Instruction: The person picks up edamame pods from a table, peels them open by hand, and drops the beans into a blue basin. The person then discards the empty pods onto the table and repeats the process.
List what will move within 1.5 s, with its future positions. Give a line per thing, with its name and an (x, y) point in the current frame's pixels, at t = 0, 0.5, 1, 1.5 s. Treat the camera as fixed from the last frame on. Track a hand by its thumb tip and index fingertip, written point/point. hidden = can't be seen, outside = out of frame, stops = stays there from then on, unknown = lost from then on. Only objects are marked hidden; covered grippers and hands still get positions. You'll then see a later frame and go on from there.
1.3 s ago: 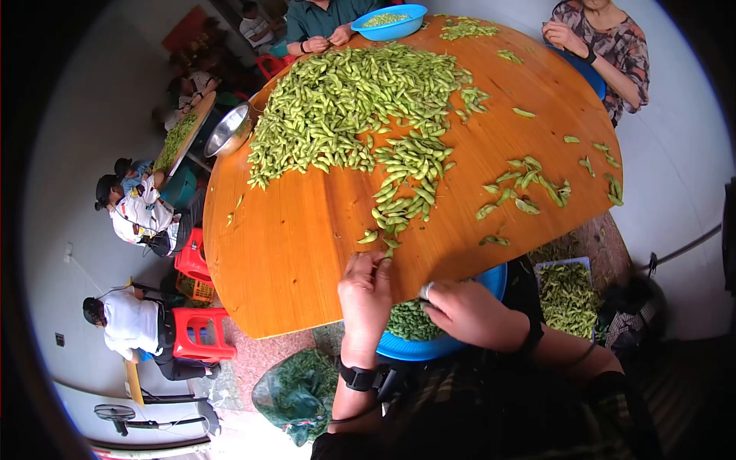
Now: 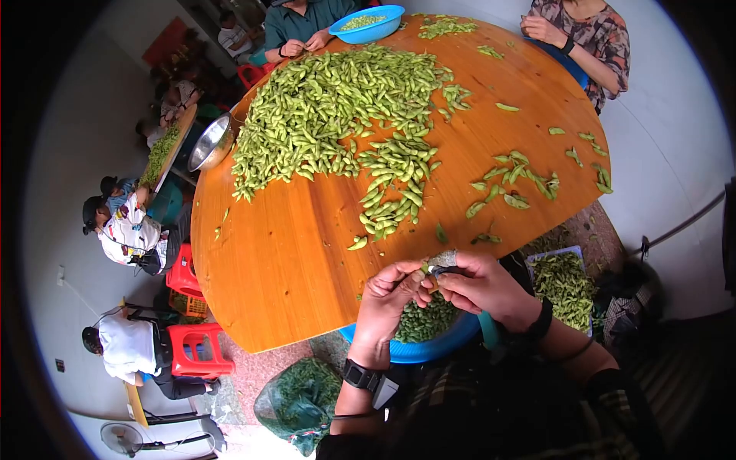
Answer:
left hand: (418, 276)/(425, 263) (427, 283)/(428, 269) (414, 278)/(426, 264) (414, 305)/(418, 285)

